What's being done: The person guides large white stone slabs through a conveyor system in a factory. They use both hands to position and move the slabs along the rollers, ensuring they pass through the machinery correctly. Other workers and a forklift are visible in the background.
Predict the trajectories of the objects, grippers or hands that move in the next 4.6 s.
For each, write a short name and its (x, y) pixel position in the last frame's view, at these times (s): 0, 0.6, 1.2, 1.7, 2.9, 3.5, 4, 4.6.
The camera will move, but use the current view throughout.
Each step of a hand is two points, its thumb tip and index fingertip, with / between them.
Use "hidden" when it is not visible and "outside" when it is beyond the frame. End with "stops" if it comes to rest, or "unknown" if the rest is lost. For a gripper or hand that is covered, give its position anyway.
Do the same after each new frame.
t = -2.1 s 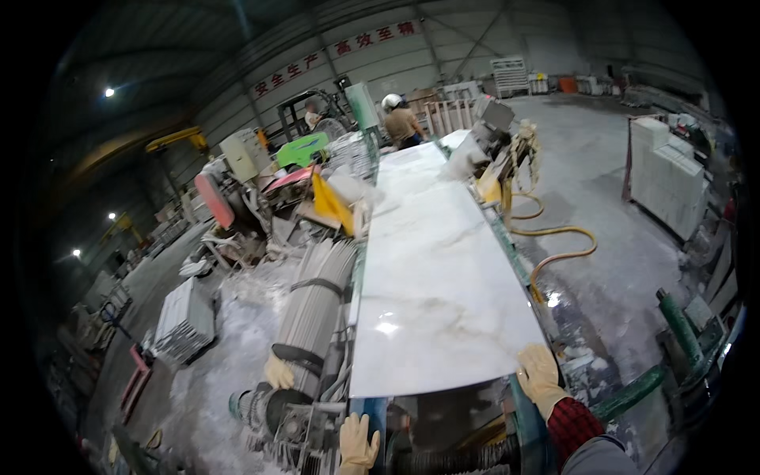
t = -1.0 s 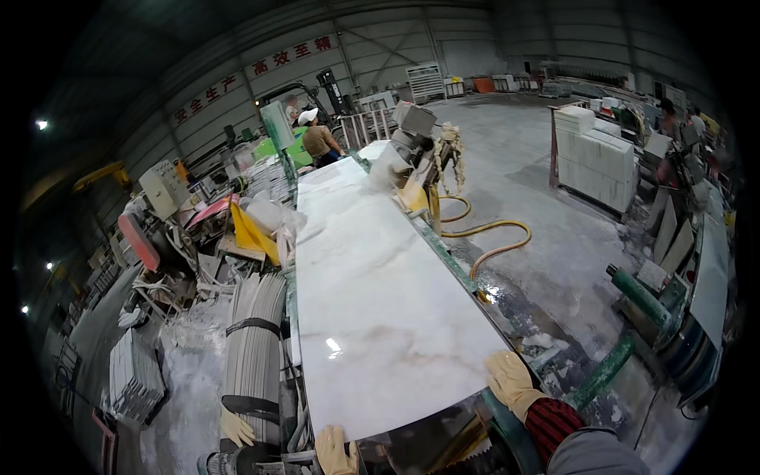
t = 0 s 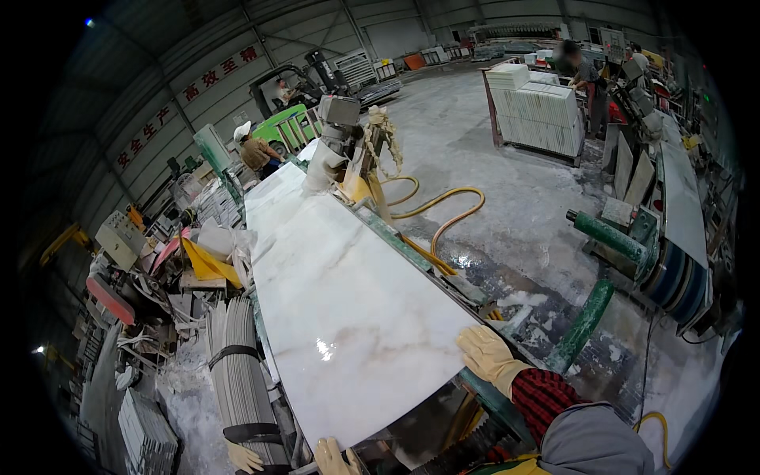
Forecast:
white marble slab with brown veins: (360, 354) (361, 358) (364, 359) (369, 362) (375, 361) (377, 365) (365, 371) (377, 367)
left hand: (349, 450)/(332, 440) (351, 451)/(334, 441) (351, 454)/(333, 443) (350, 456)/(333, 444) (353, 459)/(334, 446) (351, 462)/(333, 449) (340, 468)/(331, 456) (367, 459)/(347, 450)
right hand: (465, 357)/(461, 341) (468, 359)/(464, 343) (470, 362)/(464, 345) (469, 363)/(466, 347) (472, 368)/(468, 350) (475, 369)/(471, 352) (475, 371)/(470, 353) (489, 361)/(485, 344)

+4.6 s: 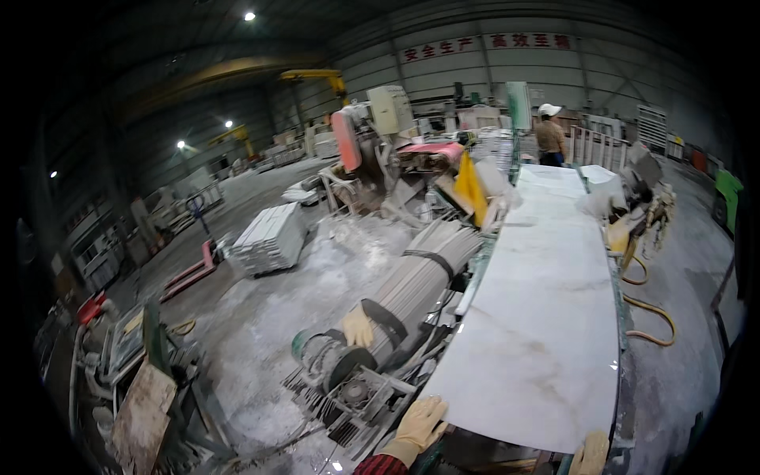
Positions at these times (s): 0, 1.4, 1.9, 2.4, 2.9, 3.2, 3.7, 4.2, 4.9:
white marble slab with brown veins: (534, 374) (531, 377) (531, 381) (525, 384) (523, 386) (526, 388) (533, 392) (543, 393) (543, 398)
left hand: (445, 422)/(445, 403) (441, 427)/(441, 409) (441, 428)/(441, 410) (441, 430)/(440, 411) (441, 432)/(441, 413) (443, 433)/(444, 414) (427, 436)/(429, 418) stops
right hand: (579, 448)/(591, 435) (584, 452)/(590, 439) (583, 454)/(591, 442) (582, 455)/(592, 442) (584, 458)/(590, 444) (584, 465)/(593, 449) (571, 460)/(579, 449) (571, 462)/(581, 451) (572, 466)/(582, 455)

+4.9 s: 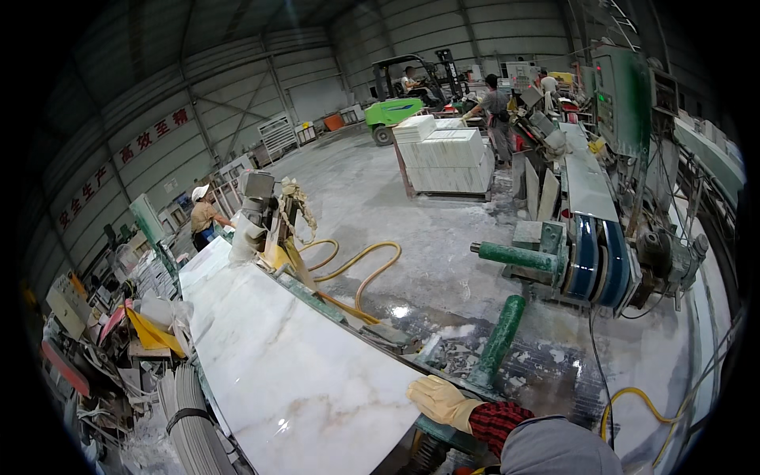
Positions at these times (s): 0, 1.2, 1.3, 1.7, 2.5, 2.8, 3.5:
white marble slab with brown veins: (329, 416) (337, 416) (338, 421) (343, 427) (423, 459) (421, 452) (480, 360)
left hand: outside outside outside outside outside (346, 468)/(332, 467) (386, 449)/(377, 449)
right hand: (421, 404)/(412, 394) (427, 412)/(418, 398) (430, 439)/(422, 423) (369, 450)/(365, 455) outside outside (512, 419)/(502, 415)

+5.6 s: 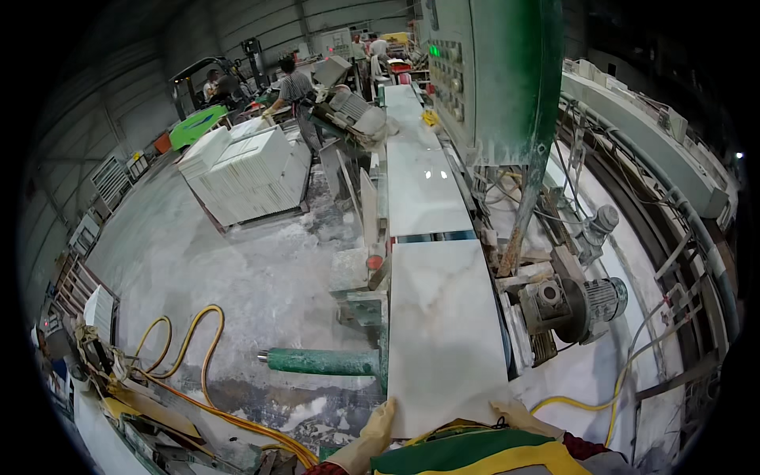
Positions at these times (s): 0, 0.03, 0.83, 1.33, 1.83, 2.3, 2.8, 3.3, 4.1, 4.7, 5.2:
white marble slab with brown veins: (445, 332) (447, 330) (451, 307) (452, 303) (447, 300) (446, 288) (445, 291) (432, 299) (438, 314) stops
left hand: (394, 398)/(400, 401) (394, 397)/(400, 400) (398, 387)/(407, 396) (393, 381)/(401, 391) (391, 374)/(395, 388) (398, 369)/(402, 373) (332, 409)/(347, 409) outside outside outside unknown
right hand: (492, 410)/(490, 405) (492, 409)/(490, 404) (492, 388)/(491, 391) (490, 378)/(485, 381) (485, 383)/(483, 386) (491, 374)/(488, 370) (432, 384)/(431, 374) (447, 379)/(437, 370) (498, 433)/(497, 422) outside outside

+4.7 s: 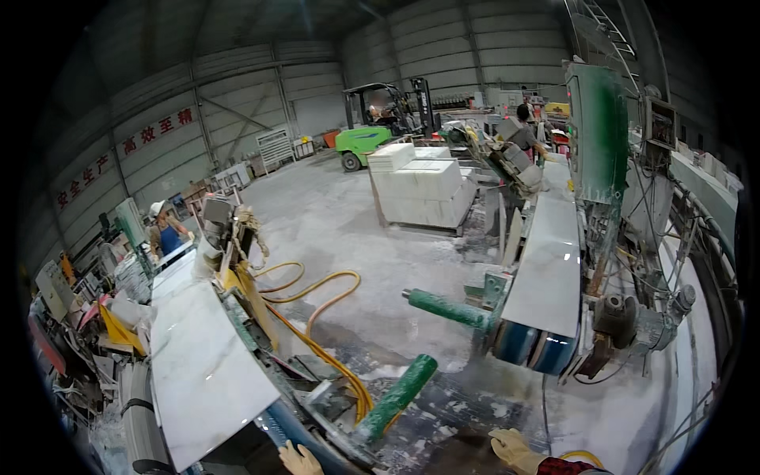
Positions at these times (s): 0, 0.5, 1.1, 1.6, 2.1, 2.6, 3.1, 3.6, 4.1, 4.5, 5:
left hand: (301, 444)/(287, 441) outside/(201, 468) outside outside outside outside outside outside stops
right hand: (494, 441)/(491, 436) (384, 463)/(381, 457) (312, 451)/(304, 441) (301, 443)/(290, 429) (298, 444)/(289, 431) (294, 433)/(291, 423) (293, 432)/(288, 420) (293, 432)/(291, 422) (290, 432)/(283, 416) (294, 433)/(289, 420) (296, 434)/(291, 421)

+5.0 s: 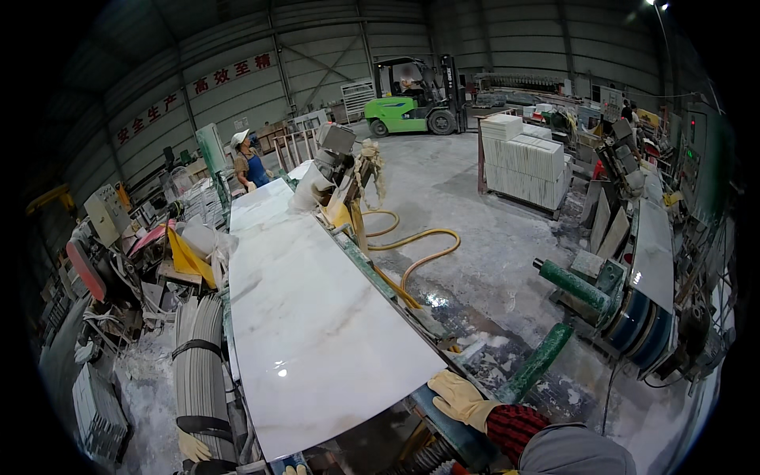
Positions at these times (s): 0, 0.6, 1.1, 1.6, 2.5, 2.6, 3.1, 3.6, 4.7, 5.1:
white marble slab with faint veins: (325, 360) (325, 360) (325, 360) (325, 360) (322, 366) (322, 364) (316, 367) (316, 368) (305, 387) (307, 394)
left hand: outside/(300, 466) outside/(302, 467) outside/(302, 469) outside/(304, 472) (318, 464)/(300, 449) (318, 464)/(297, 447) (318, 468)/(297, 451) stops

